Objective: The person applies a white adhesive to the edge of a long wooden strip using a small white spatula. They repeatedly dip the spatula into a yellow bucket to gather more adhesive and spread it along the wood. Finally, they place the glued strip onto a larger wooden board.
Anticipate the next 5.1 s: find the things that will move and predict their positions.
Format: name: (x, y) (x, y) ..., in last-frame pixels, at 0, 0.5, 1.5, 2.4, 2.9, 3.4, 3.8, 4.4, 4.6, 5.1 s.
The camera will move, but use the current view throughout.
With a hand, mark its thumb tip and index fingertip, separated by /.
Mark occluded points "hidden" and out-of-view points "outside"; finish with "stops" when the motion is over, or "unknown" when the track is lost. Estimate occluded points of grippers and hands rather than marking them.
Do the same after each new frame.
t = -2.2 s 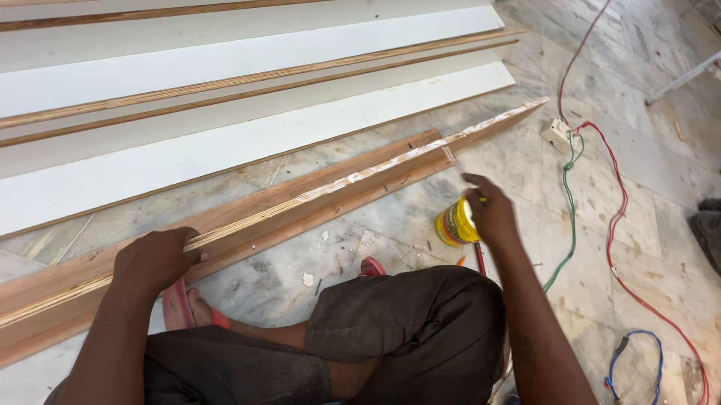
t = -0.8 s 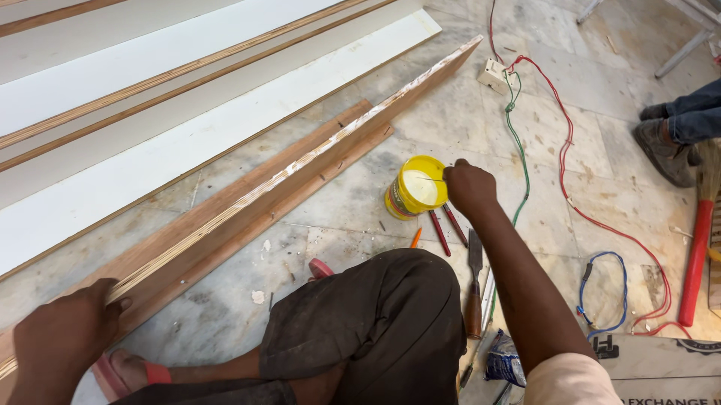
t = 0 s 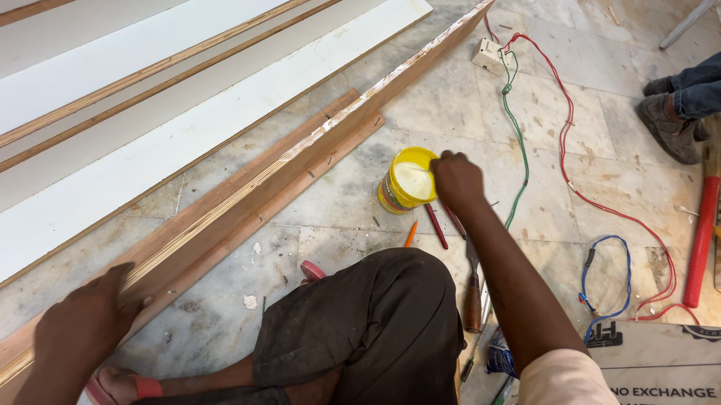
long plywood strip: (276, 174) (264, 189) (248, 194) (137, 280) (138, 281) (151, 269) (166, 256) (171, 253) stops
small white spatula: (421, 170) (432, 175) (455, 181) (137, 293) (162, 269) (215, 235) (247, 205) (277, 179) (299, 171) (264, 199)
left hand: (142, 303)/(124, 270) (110, 313)/(79, 298) (102, 314)/(78, 300) (70, 340)/(47, 321) (73, 342)/(48, 321) (74, 340)/(49, 320) (79, 338)/(55, 319) (83, 335)/(58, 319) stops
right hand: (442, 175)/(435, 170) (453, 180)/(448, 182) (451, 209)/(461, 198) (176, 330)/(157, 304) (196, 305)/(182, 280) (239, 263)/(228, 240) (267, 233)/(261, 215) (291, 209)/(288, 193) (306, 197)/(305, 181) (283, 229)/(274, 211)

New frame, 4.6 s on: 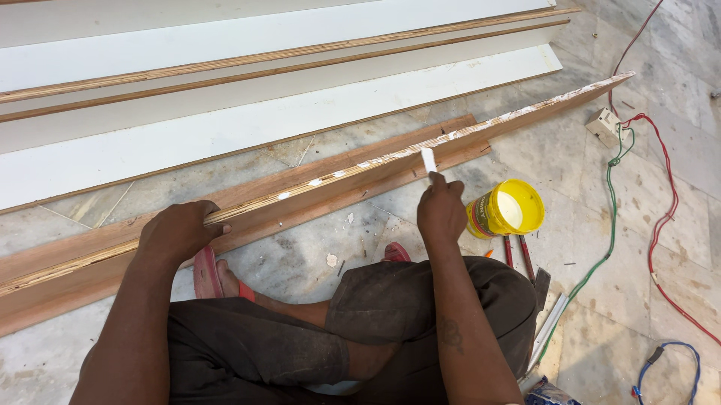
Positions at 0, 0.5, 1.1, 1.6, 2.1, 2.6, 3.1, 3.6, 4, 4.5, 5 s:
long plywood strip: (306, 195) (305, 195) (305, 195) (304, 196) (303, 195) (302, 193) (293, 196) stops
small white spatula: (430, 164) (396, 177) (399, 161) (395, 183) (375, 172) (373, 180) (311, 190) (312, 187) (349, 166) (352, 188) (306, 190)
right hand: (429, 189)/(431, 175) (402, 208)/(400, 190) (401, 188)/(403, 174) (407, 211)/(408, 193) (391, 201)/(386, 183) (393, 207)/(385, 188) (346, 214)/(334, 194) (338, 221)/(329, 200) (352, 209)/(353, 185) (364, 230)/(364, 205) (333, 224)/(324, 200)

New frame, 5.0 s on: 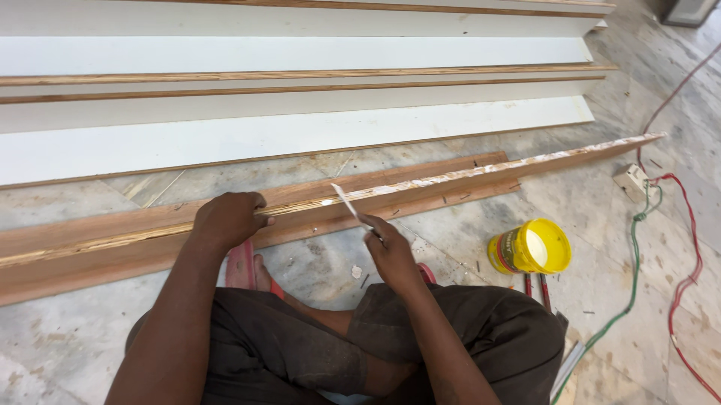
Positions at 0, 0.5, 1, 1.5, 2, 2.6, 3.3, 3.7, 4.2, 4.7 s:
small white spatula: (348, 204) (344, 199) (336, 202) (373, 191) (377, 210) (381, 194) (421, 189) (343, 212) (438, 189) (467, 167)
right hand: (369, 237)/(363, 214) (364, 224)/(358, 206) (352, 237)/(347, 214) (367, 229)/(375, 207) (384, 254)/(385, 229) (395, 230)/(390, 208) (416, 227)/(423, 210) (342, 247)/(349, 229) (442, 222)/(447, 202) (474, 194)/(474, 183)

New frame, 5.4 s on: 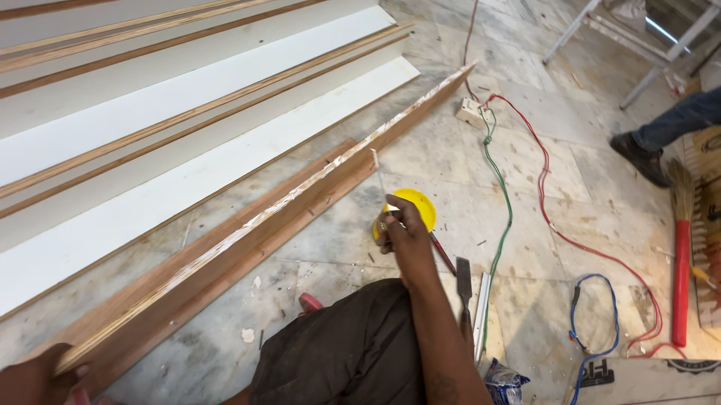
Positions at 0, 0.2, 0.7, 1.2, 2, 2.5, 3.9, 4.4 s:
long plywood strip: (246, 240) (273, 222) (291, 206) (287, 209) (286, 211) (285, 209) (238, 256) (235, 257)
small white spatula: (380, 175) (371, 181) (423, 166) (414, 208) (427, 216) (422, 217) (303, 214) (289, 230)
left hand: (101, 363)/(84, 346) (160, 315)/(139, 303) (260, 241)/(246, 226) (181, 309)/(165, 282) (174, 301)/(161, 284) (171, 302)/(160, 284) (156, 323)/(141, 318) (156, 323)/(141, 314)
right hand: (387, 219)/(386, 200) (383, 220)/(381, 200) (434, 203)/(434, 188) (427, 213)/(426, 213) (443, 231)/(443, 234) (440, 220)/(440, 223) (298, 239)/(300, 236) (294, 257)/(301, 253)

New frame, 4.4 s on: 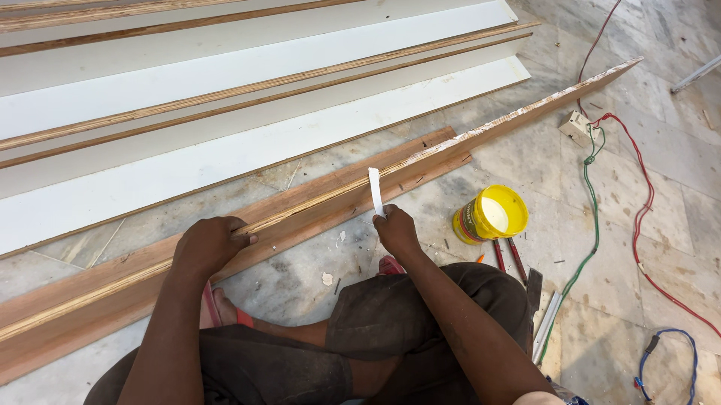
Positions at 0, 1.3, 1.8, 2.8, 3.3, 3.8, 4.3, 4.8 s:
long plywood strip: (329, 202) (331, 202) (328, 202) (329, 201) (329, 202) (327, 200) (346, 192) (344, 192)
small white spatula: (376, 192) (420, 165) (394, 186) (409, 158) (384, 180) (412, 144) (513, 205) (498, 210)
left hand: (257, 239)/(243, 229) (254, 239)/(241, 230) (254, 238)/(239, 231) (253, 239)/(238, 229) (255, 239)/(239, 229) (254, 238)/(239, 228) (247, 237)/(234, 238) (240, 240)/(223, 239)
right hand: (375, 217)/(380, 217) (425, 189)/(424, 171) (403, 209)/(401, 190) (412, 189)/(414, 172) (396, 207)/(391, 184) (428, 168)/(421, 155) (529, 212)/(529, 212) (513, 217)/(514, 217)

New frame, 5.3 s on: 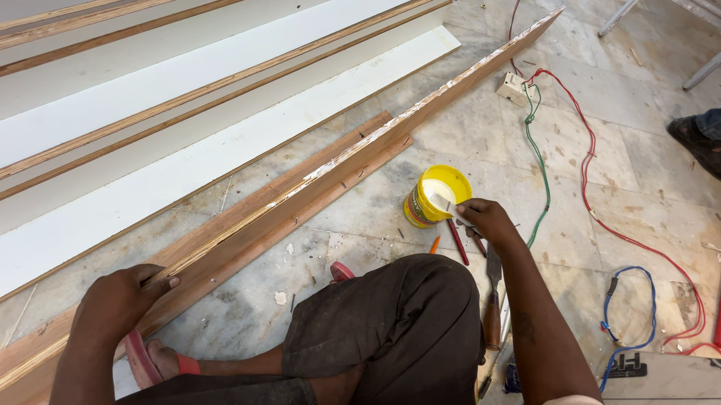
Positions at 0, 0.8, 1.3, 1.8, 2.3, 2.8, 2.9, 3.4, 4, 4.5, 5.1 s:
long plywood strip: (287, 204) (249, 237) (217, 260) (224, 253) (241, 242) (251, 236) (252, 235) (249, 236) (246, 236) stops
small white spatula: (447, 206) (241, 253) (197, 277) (235, 245) (273, 226) (305, 200) (308, 197) (272, 235) (237, 258) (221, 264) (257, 227)
left hand: (179, 278)/(164, 280) (132, 318)/(121, 307) (129, 320)/(120, 311) (129, 317)/(119, 308) (134, 317)/(119, 308) (135, 316)/(121, 309) (136, 317)/(121, 309) (136, 316)/(120, 309) (133, 312)/(116, 307) stops
right hand: (459, 208)/(457, 213) (276, 271)/(265, 256) (231, 298)/(216, 281) (266, 271)/(254, 252) (299, 252)/(289, 234) (325, 225)/(320, 211) (329, 222)/(325, 208) (284, 270)/(281, 245) (260, 299)/(249, 273) (248, 304)/(236, 278) (277, 256)/(269, 235)

